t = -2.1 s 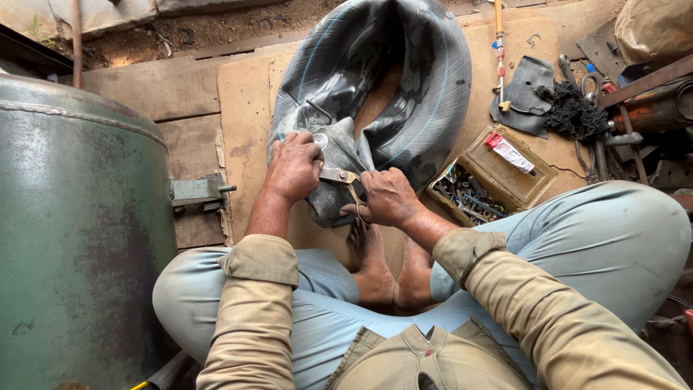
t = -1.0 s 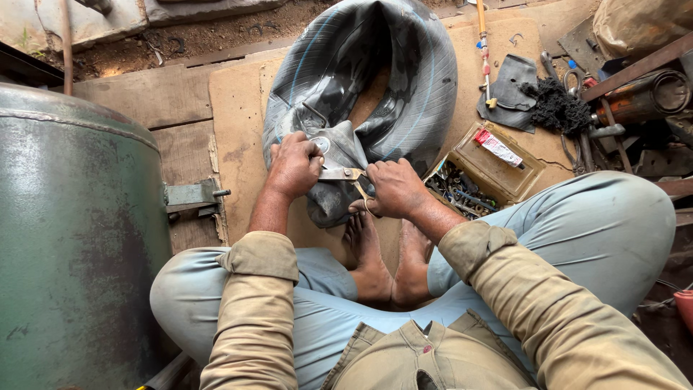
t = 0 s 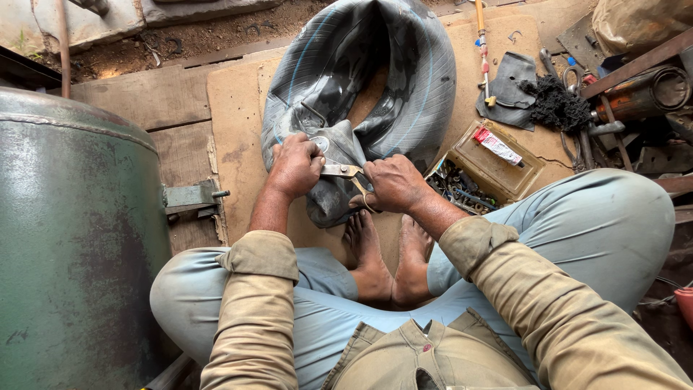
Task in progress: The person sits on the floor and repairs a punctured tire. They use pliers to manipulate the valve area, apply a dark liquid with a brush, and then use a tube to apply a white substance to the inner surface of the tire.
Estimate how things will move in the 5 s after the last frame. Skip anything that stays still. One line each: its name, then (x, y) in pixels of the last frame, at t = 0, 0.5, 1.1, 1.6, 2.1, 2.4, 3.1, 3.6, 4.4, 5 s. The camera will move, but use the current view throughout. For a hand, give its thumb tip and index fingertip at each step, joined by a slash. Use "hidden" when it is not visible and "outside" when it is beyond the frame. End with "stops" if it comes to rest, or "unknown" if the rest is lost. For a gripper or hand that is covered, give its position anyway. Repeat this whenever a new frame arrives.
black rubber inner tube: (361, 102) (360, 104) (362, 105) (362, 106) (362, 105) (362, 106) (366, 106) (366, 106) (375, 95) (352, 115)
brass-handled scissors: (348, 171) (349, 172) (351, 172) (352, 169) (356, 170) (354, 168) (376, 131) (460, 100) (548, 197) (548, 197)
left hand: (322, 160)/(320, 160) (326, 161)/(323, 160) (326, 158)/(323, 158) (326, 159)/(323, 158) (325, 157)/(321, 157) (328, 159)/(325, 158) (284, 126)/(283, 125) (240, 153)/(247, 159) (321, 176)/(328, 173) (285, 210)/(292, 216)
right hand: (351, 207)/(378, 179) (353, 211)/(379, 179) (356, 213)/(381, 177) (356, 212)/(381, 174) (362, 209)/(387, 174) (358, 208)/(384, 173) (376, 170)/(394, 148) (440, 105)/(462, 116) (574, 181)/(587, 186) (632, 98)/(679, 101)

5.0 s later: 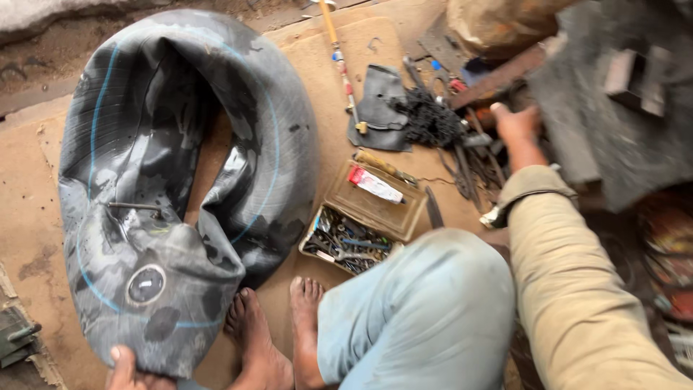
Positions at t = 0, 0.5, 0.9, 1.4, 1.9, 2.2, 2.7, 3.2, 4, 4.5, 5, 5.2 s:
black rubber inner tube: (186, 184) (173, 189) (170, 192) (166, 200) (159, 191) (162, 197) (160, 216) (164, 205) (171, 196) (185, 187) stops
rusty tin can: (497, 142) (493, 125) (466, 178) (325, 142) (321, 136) (337, 146) stops
round tin lid: hidden hidden (492, 178) (342, 121) (323, 127) (339, 141) stops
hinged plastic parts box: (363, 220) (363, 220) (363, 220) (363, 220) (363, 220) (363, 220) (353, 240) (347, 265) (331, 284) (331, 284) (332, 263) (332, 262)
red and white glue tube: (376, 185) (376, 185) (376, 185) (376, 185) (376, 185) (376, 185) (376, 185) (368, 227) hidden hidden hidden hidden
wooden-handled patch roller: (384, 167) (384, 167) (384, 167) (384, 167) hidden hidden hidden hidden (371, 201) (369, 192) stops
left hand: (120, 338)/(142, 329) (134, 352)/(149, 335) (128, 346)/(151, 326) (119, 347)/(143, 320) (116, 336)/(143, 312) (129, 328)/(145, 311) (124, 343)/(46, 359) (141, 333)/(100, 319) (182, 307)/(168, 287) (284, 298)/(270, 272) (325, 287)/(317, 234) (325, 289)/(318, 235)
right hand: (495, 106)/(534, 104) (494, 130)/(551, 125) (463, 189)/(517, 139) (341, 139)/(362, 89) (333, 144)/(351, 91) (388, 161)/(390, 152) (380, 195)/(394, 170) (360, 202)/(374, 209) (393, 215)/(402, 217) (427, 217)/(434, 215) (466, 209)/(473, 200) (454, 200)/(477, 175)

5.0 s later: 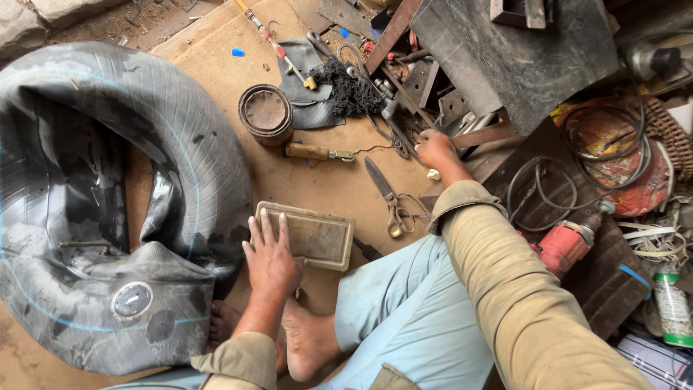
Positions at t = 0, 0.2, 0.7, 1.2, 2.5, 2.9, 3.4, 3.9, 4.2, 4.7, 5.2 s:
metal T-handle wrench: (384, 103) (384, 103) (384, 103) (384, 103) (375, 107) (367, 108) (376, 129) (380, 116) (384, 108) stops
left hand: (304, 260)/(279, 213) (305, 262)/(281, 214) (307, 264)/(281, 216) (305, 266)/(280, 217) (303, 265)/(275, 219) (303, 266)/(275, 219) (315, 216)/(278, 186) (294, 192)/(277, 177) (295, 185)/(279, 172) (296, 182)/(280, 169) (285, 183)/(268, 168)
right hand: (416, 147)/(421, 136) (402, 141)/(416, 111) (368, 154)/(380, 137) (361, 170)/(362, 162) (385, 144)/(392, 108) (383, 138)/(388, 141) (364, 160)/(368, 149) (339, 126)/(346, 85) (342, 115)/(346, 111) (356, 73)/(357, 68) (429, 58)/(438, 40)

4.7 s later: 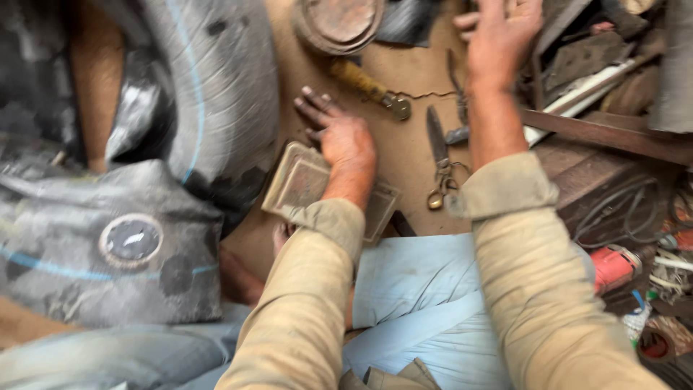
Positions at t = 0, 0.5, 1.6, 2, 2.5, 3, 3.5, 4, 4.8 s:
rusty tin can: (338, 22) (338, 22) (338, 22) (338, 22) (379, 20) (391, 64) (392, 58) (387, 60) (395, 69)
round tin lid: (341, 14) (341, 14) (341, 14) (341, 14) (391, 14) (402, 59) (403, 54) (400, 58) (411, 67)
wooden-handled patch roller: (370, 88) (370, 88) (390, 101) (384, 148) stops
gray-handled screwdriver: hidden hidden hidden (474, 129) (487, 100) (457, 131) (445, 149) (469, 94) (448, 140)
left hand: (338, 118)/(322, 93) (323, 115)/(307, 85) (355, 161)/(332, 124) (361, 120)/(337, 71) (391, 79)/outside (400, 119)/(386, 1) (396, 117)/outside (402, 111)/(401, 7) (406, 102)/(406, 15)
right hand: outside outside (394, 138)/(407, 127) (486, 100)/(503, 100) (487, 107)/(488, 89) (451, 142)/(453, 104) (464, 144)/(454, 140) (467, 95)/(459, 87) (445, 136)/(426, 117)

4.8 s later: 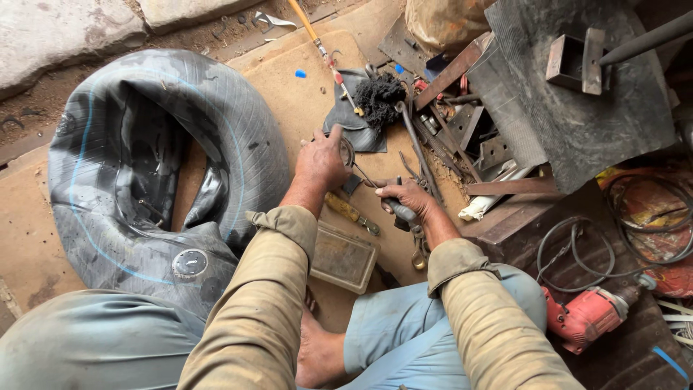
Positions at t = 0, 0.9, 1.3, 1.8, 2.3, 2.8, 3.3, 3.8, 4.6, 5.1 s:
black rubber inner tube: (170, 182) (170, 182) (170, 182) (170, 182) (183, 183) (182, 187) (171, 200) (174, 200) (168, 197) (183, 198)
round tin lid: (342, 152) (286, 138) (290, 209) (324, 243) stops
gray-handled screwdriver: (384, 195) (408, 172) (400, 196) hidden hidden hidden hidden hidden hidden hidden
dark-handled brush: hidden hidden hidden (328, 226) (317, 129) (330, 128) (349, 121) (345, 136) (347, 139) (380, 123)
left hand: (346, 172)/(336, 129) (249, 128)/(277, 118) (258, 188)/(293, 189) (219, 277)/(203, 265) (153, 329)/(166, 335) (161, 325)/(187, 298) (122, 368)/(151, 339) (138, 342)/(166, 317) (146, 336)/(169, 312) (150, 335)/(171, 311)
right hand: (379, 191)/(369, 185) (409, 175)/(415, 168) (397, 200)/(404, 191) (319, 222)/(336, 220) (310, 128)/(312, 119) (327, 128)/(327, 117) (348, 119)/(356, 108) (346, 141)/(348, 130) (353, 136)/(356, 128) (409, 112)/(407, 115)

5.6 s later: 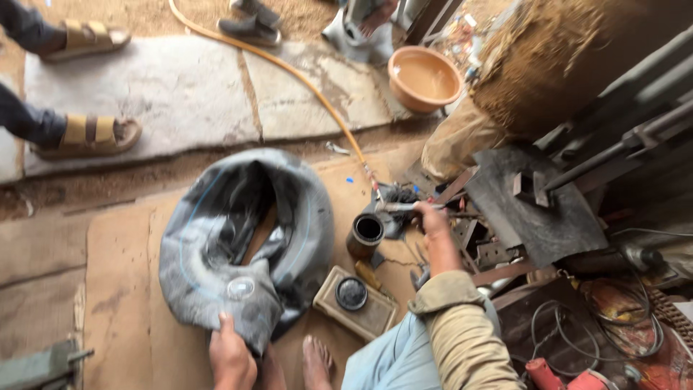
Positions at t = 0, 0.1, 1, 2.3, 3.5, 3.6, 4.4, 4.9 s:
dark-handled brush: (409, 207) (402, 210) (382, 222) (401, 212) (414, 213) (413, 213) (408, 217) (393, 218)
left hand: (222, 314)/(234, 307) (231, 309)/(235, 302) (207, 309)/(221, 300) (208, 315)/(224, 305) (215, 314)/(233, 306) (216, 315)/(233, 307) (207, 296)/(224, 284) (225, 307)/(233, 296)
right hand: (417, 203)/(419, 205) (409, 207)/(409, 209) (380, 223)/(382, 218) (414, 208)/(416, 207) (432, 206)/(433, 206) (432, 207)/(434, 208) (419, 211)/(417, 210) (407, 211)/(404, 211)

